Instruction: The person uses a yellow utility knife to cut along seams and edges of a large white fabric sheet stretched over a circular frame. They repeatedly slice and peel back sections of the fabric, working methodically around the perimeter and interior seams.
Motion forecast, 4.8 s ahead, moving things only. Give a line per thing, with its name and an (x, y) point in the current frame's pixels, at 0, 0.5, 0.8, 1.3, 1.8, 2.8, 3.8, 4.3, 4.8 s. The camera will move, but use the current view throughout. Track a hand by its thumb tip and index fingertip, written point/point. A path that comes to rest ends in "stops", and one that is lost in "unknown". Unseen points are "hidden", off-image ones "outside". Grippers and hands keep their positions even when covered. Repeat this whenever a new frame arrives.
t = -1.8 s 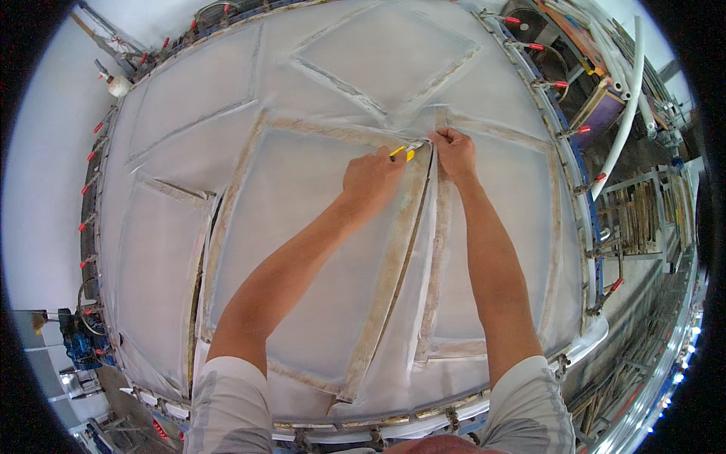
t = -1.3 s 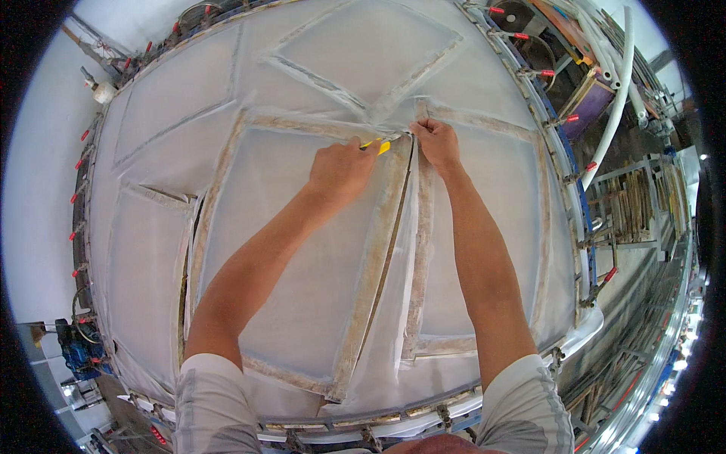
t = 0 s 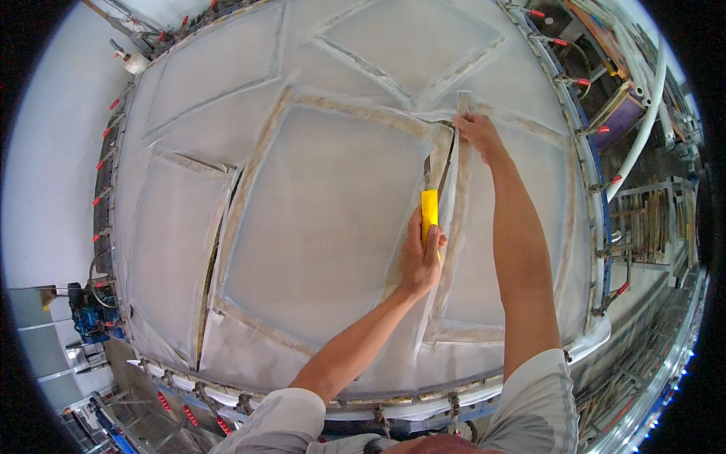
yellow utility knife: (430, 211) (295, 333) (377, 408) outside (556, 443) (547, 335) (558, 334) (548, 342) (539, 338)
left hand: (432, 226)/(428, 210) (293, 346)/(294, 327) (373, 422)/(377, 404) outside outside/(549, 450) (508, 353)/(506, 341) (505, 342)/(501, 332) (508, 385)/(507, 381) (496, 427)/(495, 423)
right hand: (449, 119)/(449, 125) (476, 391)/(477, 381) outside outside (548, 448)/(539, 446) (556, 338)/(547, 330) (564, 341)/(560, 325) (554, 350)/(551, 332) (541, 348)/(542, 328)

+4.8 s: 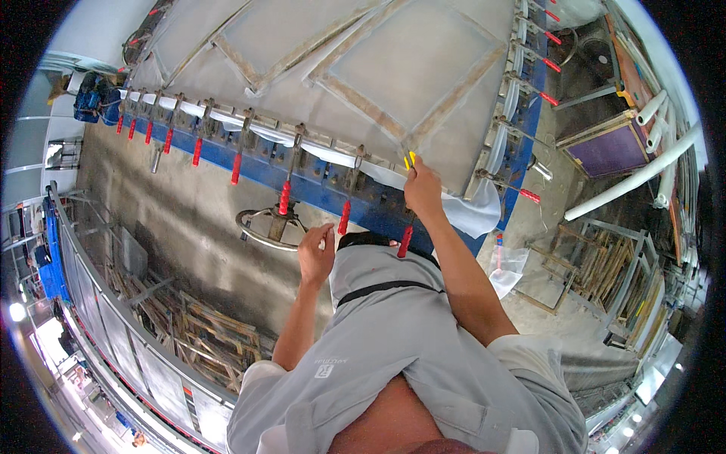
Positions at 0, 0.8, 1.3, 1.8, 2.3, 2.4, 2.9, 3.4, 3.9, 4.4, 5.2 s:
yellow utility knife: (411, 160) (405, 162) (402, 162) (428, 126) (422, 142) (420, 145) (436, 164) (401, 118) (368, 104) (421, 148) (536, 207)
left hand: (329, 232)/(331, 226) (344, 204)/(345, 199) (403, 173)/(400, 172) (421, 133)/(417, 122) (430, 126)/(426, 127) (414, 144)/(410, 140) (425, 196)/(428, 171) (343, 120)/(340, 113) (340, 115)/(336, 115) (355, 135)/(352, 132) (534, 219)/(528, 206)
right hand: (409, 171)/(418, 155) (400, 175)/(411, 162) (383, 201)/(400, 174) (451, 234)/(455, 221) (457, 237)/(460, 225) (460, 236)/(463, 225) (432, 173)/(419, 170) (407, 131)/(403, 110) (376, 109)/(368, 101) (429, 156)/(424, 143) (533, 229)/(535, 210)

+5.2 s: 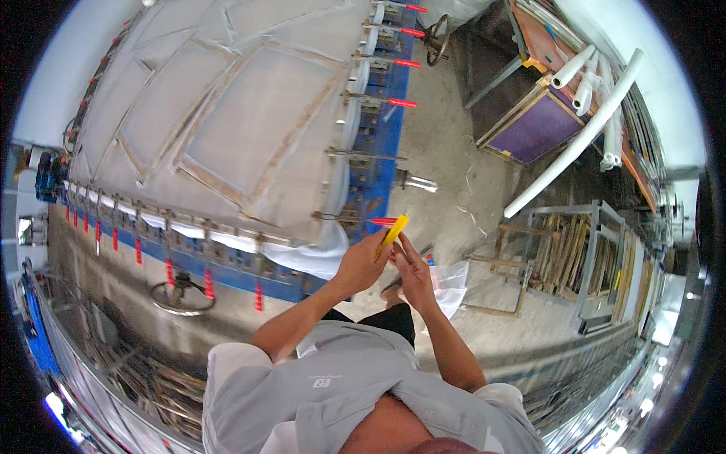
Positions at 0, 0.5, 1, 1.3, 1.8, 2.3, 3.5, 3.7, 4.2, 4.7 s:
yellow utility knife: (394, 233) (505, 201) (471, 93) (407, 40) (344, 48) (342, 51) (352, 93) (319, 79) (297, 62) (316, 71)
left hand: (390, 248)/(385, 235) (504, 233)/(498, 199) (459, 121)/(451, 108) (394, 112)/(381, 109) (392, 109)/(378, 111) (379, 109)/(369, 111) (360, 83)/(354, 86) (333, 80)/(320, 85) (305, 66)/(290, 67) (311, 61)/(309, 65)
right hand: (394, 258)/(399, 235) (504, 205)/(497, 204) (471, 92)/(470, 99) (414, 40)/(399, 38) (354, 45)/(340, 48) (352, 46)/(339, 50) (354, 49)/(347, 56) (341, 50)/(334, 52) (360, 55)/(351, 54) (360, 56)/(353, 56)

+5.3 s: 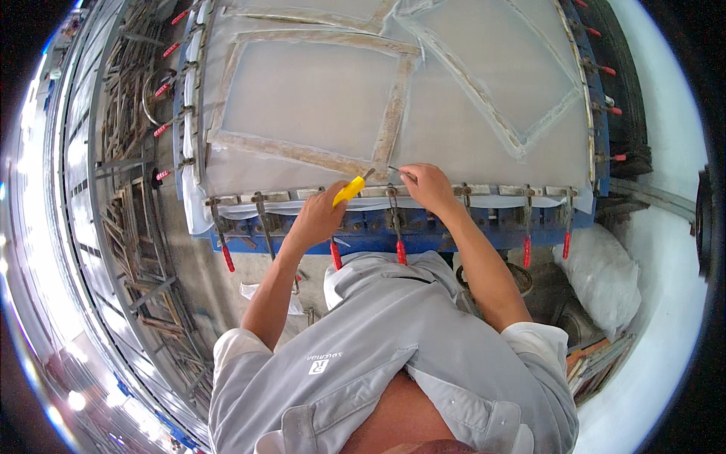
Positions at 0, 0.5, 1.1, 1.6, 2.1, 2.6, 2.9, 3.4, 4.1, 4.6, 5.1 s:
yellow utility knife: (351, 190) (351, 155) (318, 154) (322, 159) (332, 159) (342, 164) (337, 161) (392, 177) (451, 175) (355, 158) (376, 192)
left hand: (345, 202)/(347, 187) (352, 197)/(339, 163) (354, 238)/(339, 229) (354, 235)/(341, 227) (350, 235)/(339, 228) (310, 171)/(315, 159) (312, 169)/(313, 160) (303, 168)/(308, 164) (326, 182)/(328, 178) (367, 170)/(367, 168) (373, 208)/(369, 184)
right hand: (403, 178)/(402, 171) (348, 170)/(344, 175) (331, 157)/(318, 146) (337, 170)/(327, 155) (340, 161)/(338, 153) (361, 168)/(343, 159) (351, 165)/(339, 154) (406, 177)/(392, 170) (463, 182)/(447, 170) (395, 179)/(392, 166) (397, 177)/(402, 176)

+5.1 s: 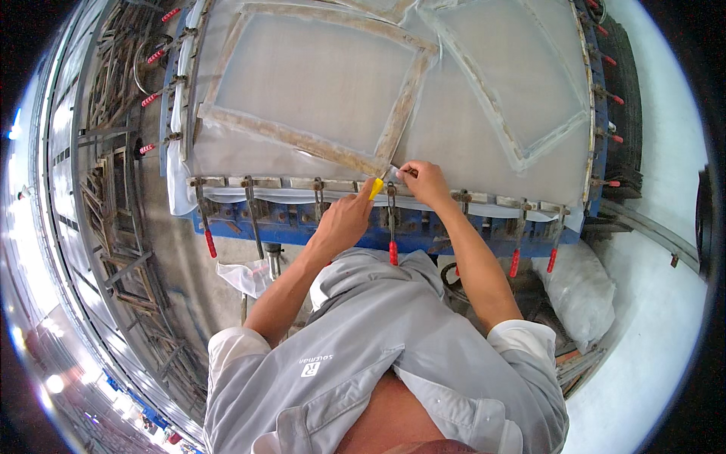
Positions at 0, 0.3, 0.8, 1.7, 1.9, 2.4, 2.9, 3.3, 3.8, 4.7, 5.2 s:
yellow utility knife: (375, 188) (379, 188) (381, 185) (373, 197) (371, 190) (371, 135) (264, 114) (244, 120) (343, 161) (359, 113) (407, 92)
left hand: (371, 205)/(368, 179) (373, 205)/(372, 179) (371, 205)/(371, 180) (364, 211)/(365, 189) (365, 203)/(370, 179) (323, 178)/(320, 160) (241, 135)/(235, 129) (232, 138)/(233, 139) (227, 138)/(228, 134) (367, 120)/(362, 115) (421, 96)/(419, 98)
right hand: (396, 174)/(401, 173) (397, 174)/(401, 174) (401, 173)/(401, 171) (412, 171)/(416, 169) (411, 174)/(413, 174) (369, 139)/(361, 136) (273, 119)/(263, 103) (252, 122)/(246, 115) (349, 168)/(353, 161) (445, 147)/(441, 142) (418, 36)/(408, 36)

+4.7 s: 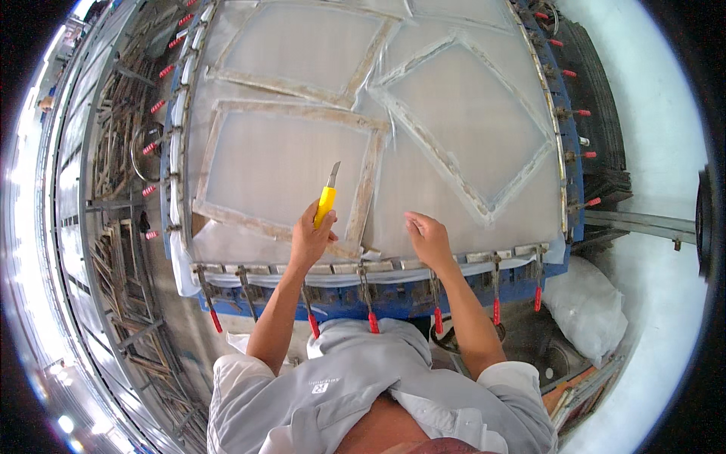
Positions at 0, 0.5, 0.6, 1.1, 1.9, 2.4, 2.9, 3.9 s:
yellow utility knife: (326, 204) (368, 174) (369, 179) (344, 117) (370, 160) (375, 159) (380, 153) (375, 160)
left hand: (333, 211)/(330, 204) (382, 175)/(380, 177) (382, 180)/(380, 182) (356, 124)/(355, 124) (367, 171)/(361, 153) (382, 170)/(368, 154) (380, 167)/(374, 144) (386, 172)/(364, 153)
right hand: (408, 221)/(406, 215) (372, 114)/(364, 116) (375, 115)/(369, 118) (391, 121)/(386, 119) (396, 129)/(391, 106) (420, 198)/(419, 182) (399, 147)/(402, 131) (396, 127)/(401, 118)

